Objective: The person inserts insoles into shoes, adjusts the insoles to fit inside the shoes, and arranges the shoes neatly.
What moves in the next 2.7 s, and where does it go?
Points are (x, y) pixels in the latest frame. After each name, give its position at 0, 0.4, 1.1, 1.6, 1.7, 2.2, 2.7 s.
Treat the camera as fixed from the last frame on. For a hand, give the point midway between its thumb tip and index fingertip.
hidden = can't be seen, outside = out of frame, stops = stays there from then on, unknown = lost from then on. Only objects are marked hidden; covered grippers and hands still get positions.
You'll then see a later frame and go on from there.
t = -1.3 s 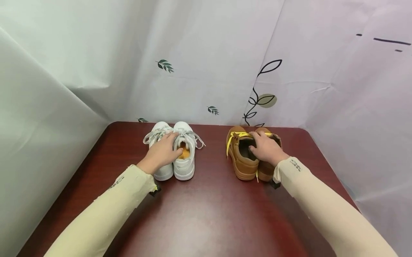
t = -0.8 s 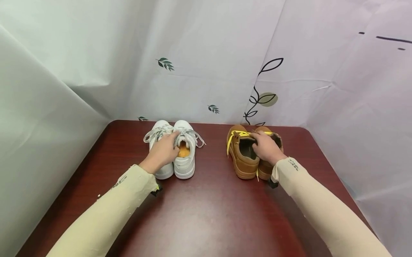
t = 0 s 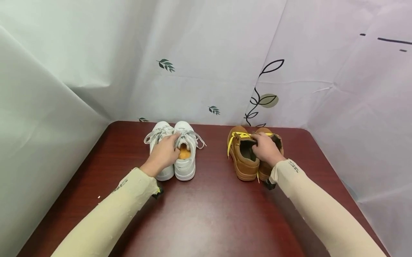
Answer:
pair of white sneakers: (173, 151) (174, 151) (180, 150) (185, 150) (186, 150) (191, 149) (190, 149)
pair of brown shoes with yellow laces: (256, 153) (255, 153) (248, 153) (241, 152) (240, 152) (236, 152) (236, 152)
left hand: (174, 141) (175, 141) (182, 141) (186, 140) (186, 139) (192, 140) (193, 140)
right hand: (251, 140) (250, 140) (243, 139) (236, 138) (234, 138) (231, 138) (230, 138)

